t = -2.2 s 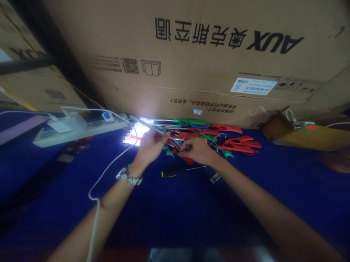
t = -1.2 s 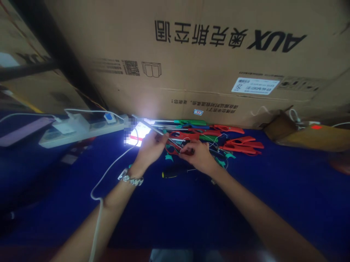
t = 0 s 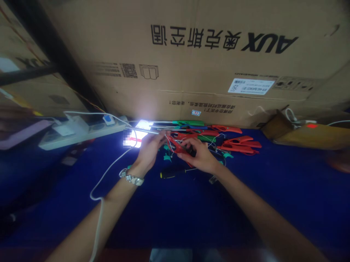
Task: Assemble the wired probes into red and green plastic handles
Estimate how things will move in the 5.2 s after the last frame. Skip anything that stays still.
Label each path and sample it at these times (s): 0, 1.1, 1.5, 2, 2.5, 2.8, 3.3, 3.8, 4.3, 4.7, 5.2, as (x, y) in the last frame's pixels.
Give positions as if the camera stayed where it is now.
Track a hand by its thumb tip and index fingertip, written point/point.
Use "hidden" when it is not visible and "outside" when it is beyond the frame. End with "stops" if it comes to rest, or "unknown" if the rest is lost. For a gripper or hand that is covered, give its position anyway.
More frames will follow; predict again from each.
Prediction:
red plastic handle shell: (179, 149) (177, 154) (174, 156) (175, 152) (173, 151) (173, 148) (176, 147) (179, 144) (179, 142) (179, 140) (179, 138)
right hand: (178, 156)/(182, 148) (177, 152)/(175, 154) (177, 157)/(174, 156) (175, 157)/(172, 156) (176, 154)/(176, 154) (176, 152)/(175, 152) (178, 150)/(175, 146) (177, 147)/(178, 146) (177, 148)/(182, 148) (179, 146)/(183, 149) (181, 146)/(184, 149)

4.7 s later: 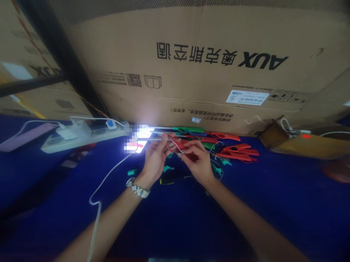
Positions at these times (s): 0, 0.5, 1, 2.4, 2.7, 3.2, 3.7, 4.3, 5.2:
wired metal probe tube: (148, 139) (148, 137) (144, 133) (149, 141) (151, 142) (152, 143) (152, 142) (151, 142) (157, 143)
left hand: (171, 135)/(171, 138) (169, 134)/(170, 137) (165, 136)/(166, 132) (180, 146)/(180, 141) (180, 142)/(181, 141) (181, 145)/(181, 145) (181, 146)/(181, 144) (181, 143)/(177, 143) (179, 140)/(182, 144)

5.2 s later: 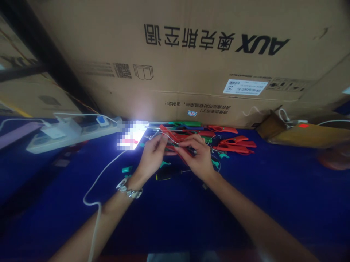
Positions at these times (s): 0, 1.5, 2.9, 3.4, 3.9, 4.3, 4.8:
left hand: (173, 134)/(177, 138) (177, 140)/(173, 134) (174, 138)/(173, 132) (179, 145)/(175, 137) (174, 145)/(173, 139) (178, 142)/(173, 135) (177, 141)/(173, 134)
right hand: (176, 147)/(178, 147) (177, 144)/(180, 147) (175, 146)/(178, 153) (175, 146)/(177, 151) (173, 148)/(175, 154) (174, 149)/(176, 154) (174, 148)/(175, 151)

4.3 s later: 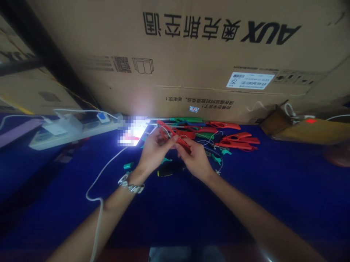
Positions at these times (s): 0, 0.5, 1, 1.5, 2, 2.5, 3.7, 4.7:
wired metal probe tube: (151, 132) (152, 131) (152, 132) (154, 132) (132, 120) (132, 116) (137, 118) (141, 123)
left hand: (179, 137)/(174, 131) (179, 137)/(175, 129) (180, 138)/(174, 132) (180, 140)/(178, 134) (158, 121)/(158, 122) (157, 119)/(162, 121) (161, 126)/(160, 127) (167, 131)/(165, 131)

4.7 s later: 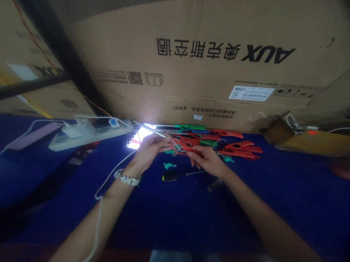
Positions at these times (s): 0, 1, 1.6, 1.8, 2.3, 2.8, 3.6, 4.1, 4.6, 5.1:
wired metal probe tube: (150, 130) (153, 131) (156, 132) (156, 132) (157, 133) (158, 133) (155, 131) (154, 131) (152, 131) (151, 130)
left hand: (173, 137)/(170, 137) (179, 140)/(176, 139) (181, 141)/(178, 140) (181, 142)/(178, 140) (180, 142)/(177, 140) (181, 142)/(178, 141) (180, 141)/(176, 140) (178, 139)/(174, 138) stops
right hand: (186, 153)/(187, 157) (188, 147)/(188, 149) (190, 147)/(189, 146) (190, 145)/(187, 138) (191, 148)/(188, 151) stops

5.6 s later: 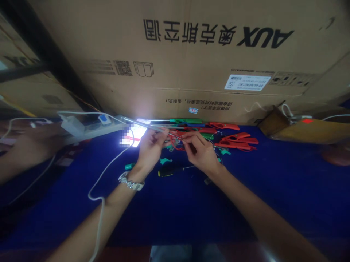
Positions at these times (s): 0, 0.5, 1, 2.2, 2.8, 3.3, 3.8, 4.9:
red plastic handle shell: (180, 143) (182, 146) (181, 144) (187, 139) (188, 139) (187, 141) (185, 140) (183, 138)
wired metal probe tube: (142, 124) (146, 126) (145, 123) (159, 129) (161, 135) stops
small green plastic trigger: hidden (170, 148) (170, 148) (176, 140) (178, 141) hidden hidden (182, 140)
left hand: (172, 130)/(166, 130) (174, 131)/(169, 132) (169, 128)/(170, 132) (174, 144)/(171, 145) (179, 142)/(181, 140) (175, 157)/(170, 154) (176, 154)/(174, 153) (182, 141)/(184, 145)
right hand: (185, 143)/(183, 146) (183, 141)/(187, 147) (183, 142)/(186, 148) (188, 137)/(190, 143) (186, 138)/(188, 145) (187, 138)/(189, 145) (185, 139)/(187, 145) (184, 139)/(185, 144)

